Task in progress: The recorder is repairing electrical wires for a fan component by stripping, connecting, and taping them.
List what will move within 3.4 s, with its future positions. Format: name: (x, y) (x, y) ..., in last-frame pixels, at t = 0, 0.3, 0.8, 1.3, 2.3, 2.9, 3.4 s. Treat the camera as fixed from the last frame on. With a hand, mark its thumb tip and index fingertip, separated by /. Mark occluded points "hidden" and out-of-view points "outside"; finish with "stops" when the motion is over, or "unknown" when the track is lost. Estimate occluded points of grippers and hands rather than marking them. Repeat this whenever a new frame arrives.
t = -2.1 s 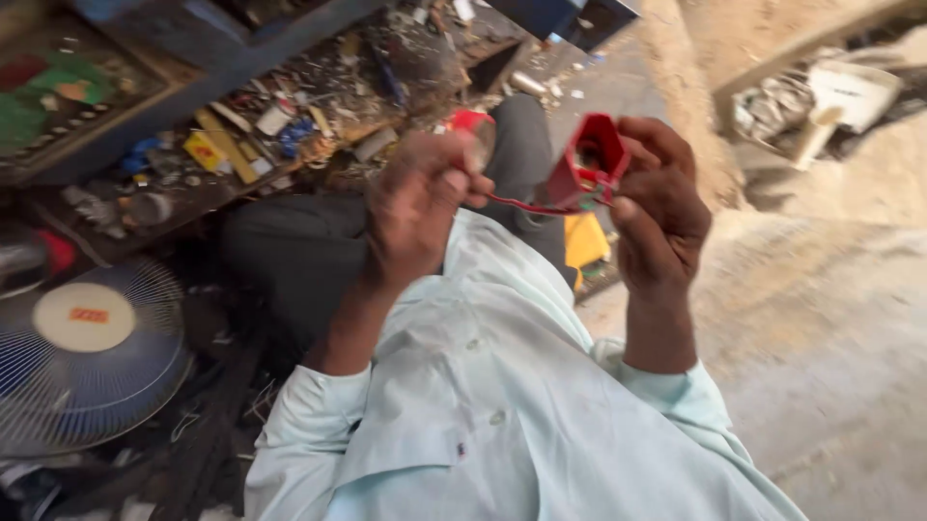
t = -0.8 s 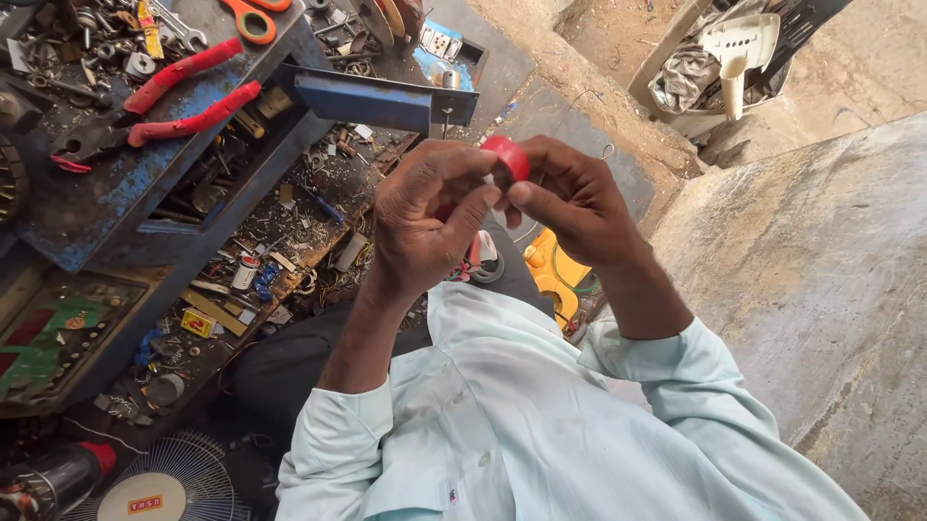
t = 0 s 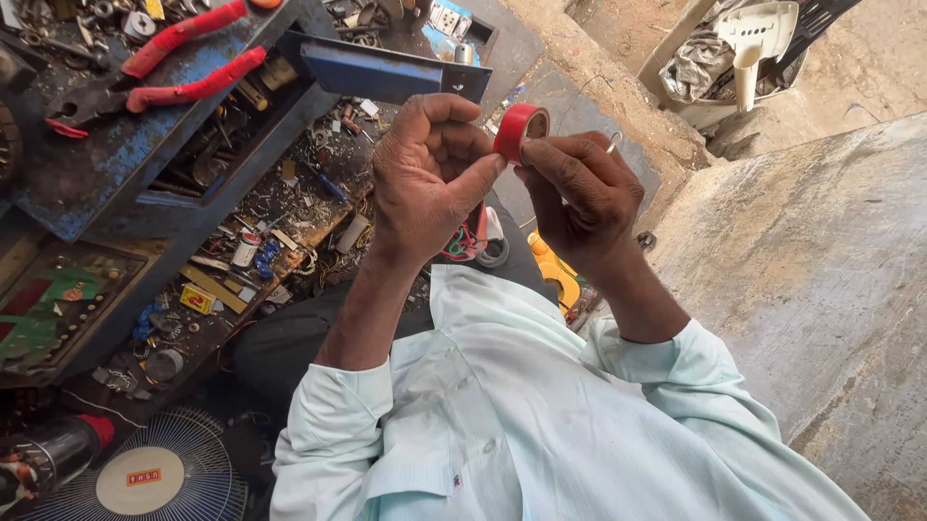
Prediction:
red electrical tape roll: (520, 133) (512, 135) (520, 156) (518, 173) (485, 160) (504, 193) (549, 208)
red plastic housing with wires: (466, 234) (463, 228) (465, 241) (468, 248) (475, 244) (437, 223) (430, 235)
left hand: (497, 158)/(472, 108) (482, 156)/(471, 124) (501, 156)/(498, 140) (502, 169)/(499, 168) (474, 145)/(470, 145) (423, 110)/(425, 121) (405, 132)/(408, 139)
right hand: (518, 166)/(522, 144) (512, 159)/(509, 147) (536, 182)/(525, 158) (534, 189)/(517, 179) (492, 187)/(501, 178) (495, 216)/(498, 198) (545, 236)/(548, 230)

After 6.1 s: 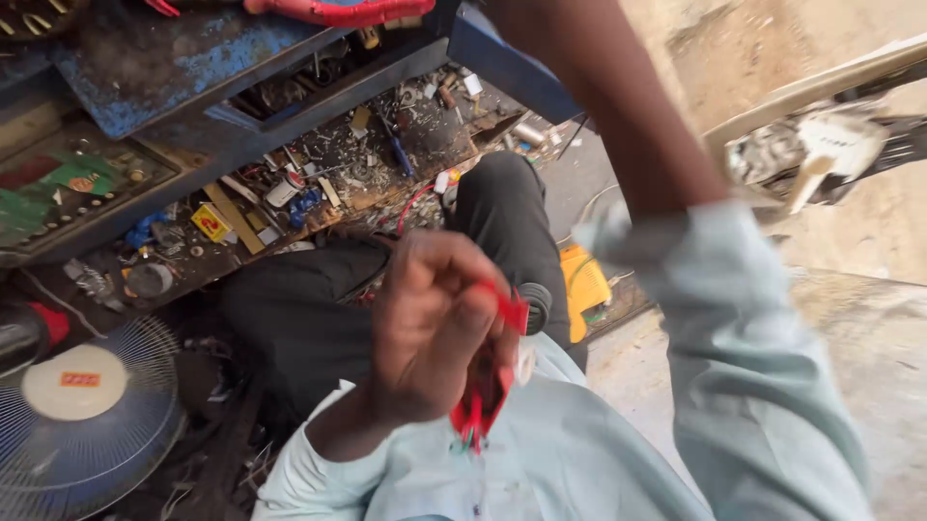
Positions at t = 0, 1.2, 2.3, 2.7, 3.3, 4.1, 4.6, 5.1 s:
red plastic housing with wires: (479, 398) (559, 325) (603, 280) (637, 280) (683, 280) (698, 290) (708, 296) (702, 298)
strip of red tape: (507, 308) (599, 366) (631, 322) (668, 322) (706, 328) (703, 321) (686, 324) (681, 342)
left hand: (478, 308)/(482, 277) (547, 227)/(582, 211) (577, 317)/(570, 310) (630, 335)/(634, 323) (664, 330)/(681, 320) (690, 340)/(696, 334) (677, 340)/(746, 315) (668, 338)/(689, 327)
right hand: (497, 4)/(499, 7) (571, 371)/(584, 352) (621, 330)/(625, 327) (644, 332)/(646, 324) (684, 336)/(682, 327) (688, 328)/(712, 324) (675, 345)/(694, 333) (664, 357)/(690, 334)

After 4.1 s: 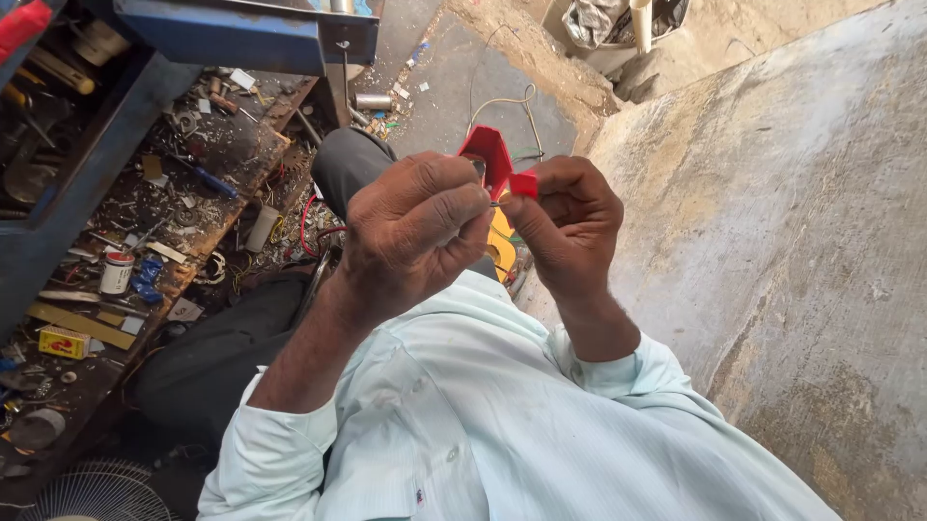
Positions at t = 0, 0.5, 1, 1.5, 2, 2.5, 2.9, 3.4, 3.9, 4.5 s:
red plastic housing with wires: (485, 159) (494, 160) (494, 164) (501, 157) (513, 157) (522, 157) (514, 167) (516, 164) (530, 167) (532, 161)
strip of red tape: (523, 185) (505, 196) (505, 215) (506, 202) (529, 199) (552, 205) (543, 187) (536, 239) (541, 196) (537, 188)
left hand: (495, 208)/(482, 199) (492, 215)/(509, 156) (489, 218)/(492, 197) (497, 212)/(505, 192) (508, 215)/(513, 198) (516, 216)/(520, 196) (523, 227)/(518, 213) (518, 224)/(514, 212) (531, 230)/(526, 214) (527, 223)/(523, 207)
right hand: (515, 200)/(532, 183) (507, 221)/(515, 201) (500, 237)/(507, 203) (524, 210)/(515, 204) (555, 181)/(555, 176) (534, 205)/(537, 194) (561, 191)/(571, 172) (549, 210)/(549, 216) (548, 208)/(544, 204) (541, 211)/(539, 196)

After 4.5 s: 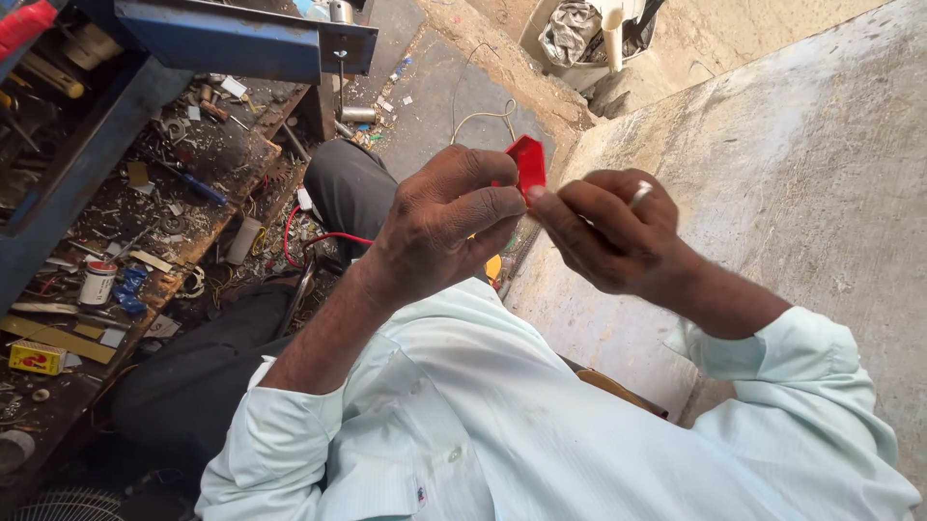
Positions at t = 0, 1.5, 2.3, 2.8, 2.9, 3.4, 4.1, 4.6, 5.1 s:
strip of red tape: (530, 188) (536, 181) (539, 184) (538, 210) (540, 207) (533, 215) (536, 189) (522, 181) (513, 177)
left hand: (523, 223)/(518, 206) (530, 216)/(520, 201) (529, 210)/(516, 197) (534, 202)/(520, 193) (533, 202)/(519, 193) (527, 209)/(514, 197) (528, 215)/(516, 203) (514, 203)/(499, 191) (508, 196)/(491, 186)
right hand: (534, 211)/(533, 196) (545, 200)/(559, 195) (541, 202)/(535, 190) (546, 195)/(562, 213) (553, 195)/(552, 198) (533, 208)/(532, 197) (535, 193)/(564, 181) (521, 199)/(520, 190) (531, 187)/(536, 175)

